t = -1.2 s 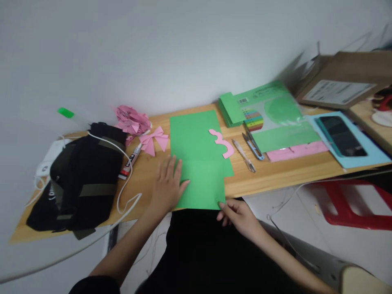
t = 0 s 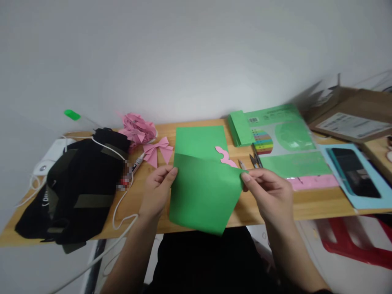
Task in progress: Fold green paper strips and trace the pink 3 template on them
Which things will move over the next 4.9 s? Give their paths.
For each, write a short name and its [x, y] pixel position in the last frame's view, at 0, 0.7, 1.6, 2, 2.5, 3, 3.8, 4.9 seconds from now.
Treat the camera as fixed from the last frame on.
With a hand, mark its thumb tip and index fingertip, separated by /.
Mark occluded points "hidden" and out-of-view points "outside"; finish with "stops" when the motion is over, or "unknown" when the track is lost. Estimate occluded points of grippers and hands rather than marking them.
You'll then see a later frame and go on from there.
smaller green paper sheet: [203, 194] [189, 206] [189, 207] [191, 207] [192, 207] [192, 207] [215, 226] [180, 153]
left hand: [179, 170]/[177, 178] [222, 218]/[223, 202] [219, 204]/[222, 188] [195, 202]/[188, 184] [183, 198]/[174, 180] [178, 196]/[165, 178] [220, 192]/[225, 169] [182, 136]/[159, 103]
right hand: [241, 175]/[242, 181] [217, 233]/[223, 247] [223, 194]/[219, 184] [225, 194]/[221, 182] [220, 190]/[221, 182] [195, 183]/[194, 185] [209, 173]/[208, 177] [225, 106]/[226, 88]

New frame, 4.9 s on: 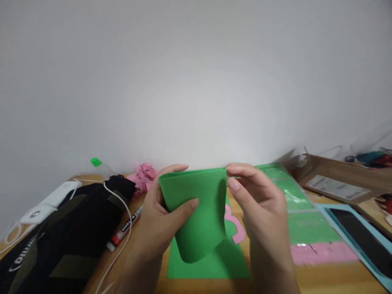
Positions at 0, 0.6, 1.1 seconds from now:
left hand: [198, 197]/[183, 170] [191, 189]/[186, 179] [195, 199]/[202, 196]
right hand: [228, 178]/[228, 171] [219, 188]/[218, 195] [212, 203]/[207, 205]

